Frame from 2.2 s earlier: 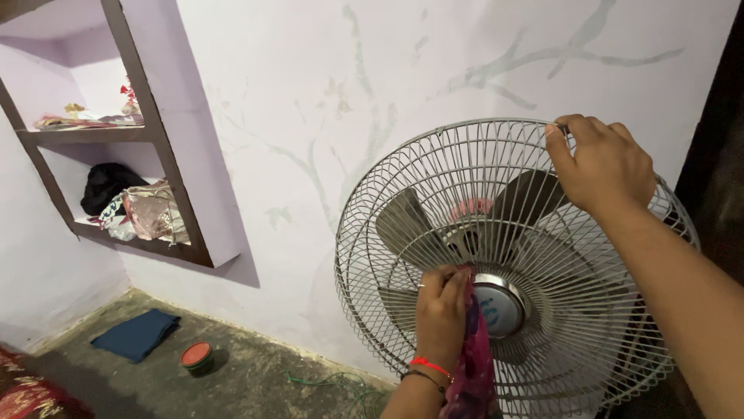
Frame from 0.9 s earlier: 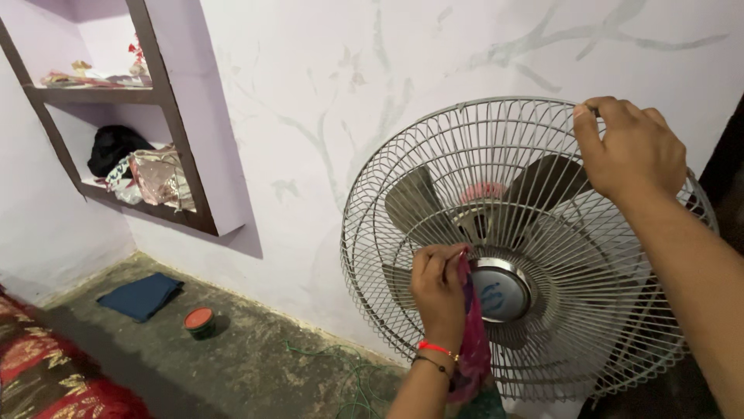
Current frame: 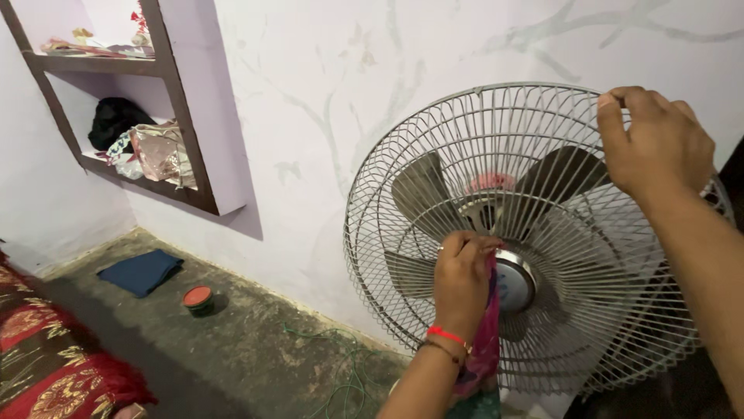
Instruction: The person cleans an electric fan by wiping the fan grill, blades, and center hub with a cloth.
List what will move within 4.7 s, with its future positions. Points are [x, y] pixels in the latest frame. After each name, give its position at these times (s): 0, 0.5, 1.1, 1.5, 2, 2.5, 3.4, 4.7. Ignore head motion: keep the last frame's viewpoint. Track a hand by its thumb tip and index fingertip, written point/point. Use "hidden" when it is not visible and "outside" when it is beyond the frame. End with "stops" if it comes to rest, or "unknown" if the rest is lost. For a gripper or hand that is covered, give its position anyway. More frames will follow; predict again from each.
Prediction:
pink and teal patterned cloth: [485, 338] [485, 360] [504, 379] [539, 375] [544, 368] [527, 355] [529, 259] [507, 329]
left hand: [486, 251]/[491, 246] [497, 253]/[504, 249] [493, 230]/[497, 220] [475, 114]/[433, 89] [489, 122]/[425, 100] [481, 124]/[427, 105] [462, 119]/[432, 106] [430, 146]/[392, 130]
right hand: [608, 101]/[620, 104] [557, 226]/[576, 197] [547, 267]/[555, 258] [567, 257]/[577, 249] [580, 250]/[593, 240] [571, 257]/[590, 253] [520, 269]/[535, 253] [532, 261]/[539, 245]

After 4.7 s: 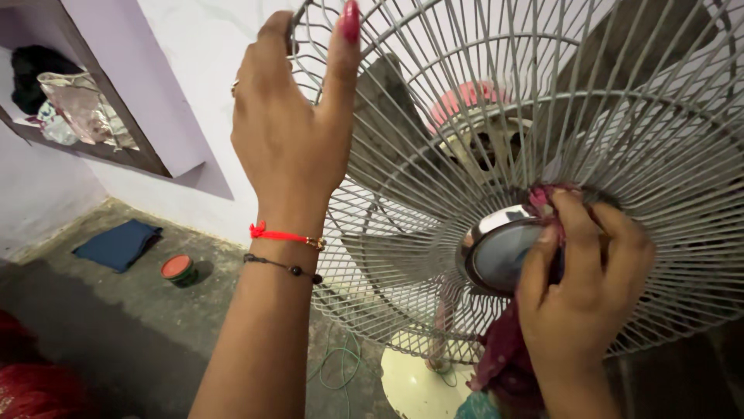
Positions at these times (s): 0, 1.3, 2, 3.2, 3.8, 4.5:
pink and teal patterned cloth: [507, 343] [509, 346] [505, 325] [511, 332] [537, 336] [447, 367]
left hand: [354, 37]/[290, 16] [323, 45]/[282, 26] [323, 48]/[282, 26] [319, 43]/[279, 24] [320, 45]/[280, 28] [321, 49]/[280, 32]
right hand: [547, 230]/[559, 203] [565, 247]/[571, 208] [542, 241]/[548, 202] [555, 239]/[570, 207] [597, 246]/[598, 225] [454, 295]/[460, 284]

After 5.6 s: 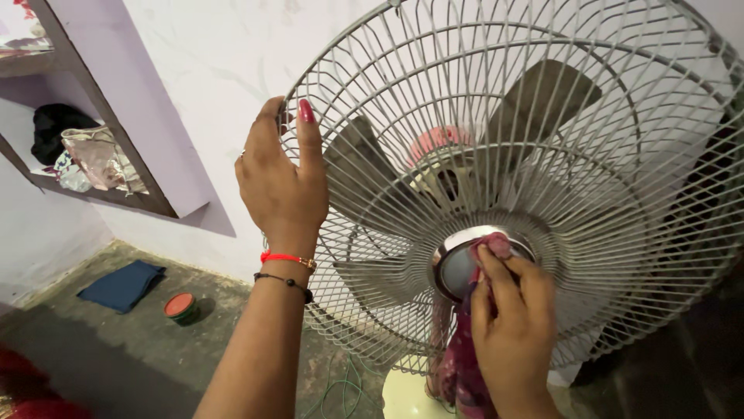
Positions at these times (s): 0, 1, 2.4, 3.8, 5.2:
pink and teal patterned cloth: [460, 355] [435, 383] outside outside [440, 404]
left hand: [307, 114]/[279, 102] [304, 116]/[276, 104] [299, 106]/[263, 89] [299, 109]/[263, 94] [295, 112]/[257, 96]
right hand: [481, 282]/[486, 254] [462, 303]/[470, 252] [465, 327]/[461, 304] [513, 309]/[507, 259] [489, 331]/[516, 297]

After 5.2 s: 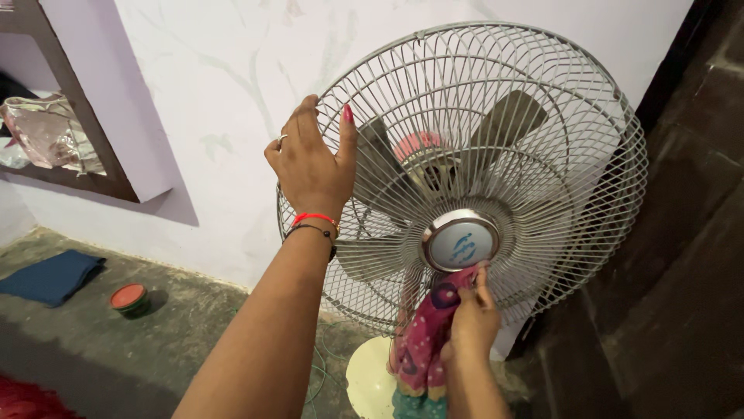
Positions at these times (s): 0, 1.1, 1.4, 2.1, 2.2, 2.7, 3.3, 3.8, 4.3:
pink and teal patterned cloth: [425, 343] [388, 330] [423, 331] [427, 356] [433, 358] [456, 340] [442, 308] [435, 312] [449, 281]
right hand: [463, 286]/[481, 262] [413, 280]/[409, 279] [463, 278]/[453, 254] [447, 296]/[439, 261] [452, 299]/[442, 265] [474, 270]/[466, 243] [466, 224]/[466, 210] [445, 234]/[451, 224] [469, 193]/[461, 165]

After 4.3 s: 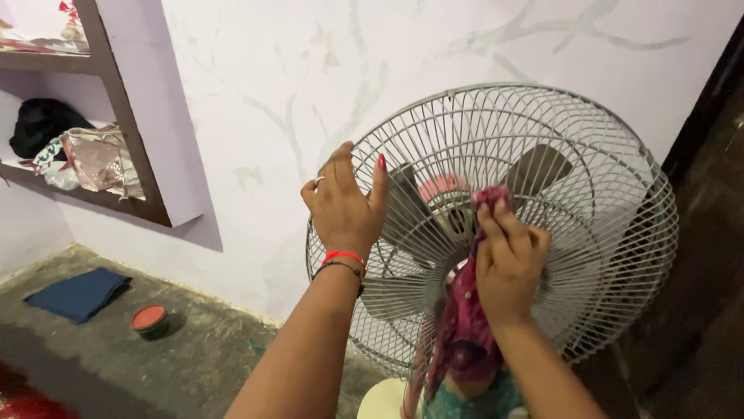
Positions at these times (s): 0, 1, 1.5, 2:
pink and teal patterned cloth: [467, 320] [528, 316] [515, 325] [540, 343]
right hand: [488, 235]/[482, 208] [559, 224]/[576, 182] [541, 246]/[554, 210] [577, 258]/[598, 213]

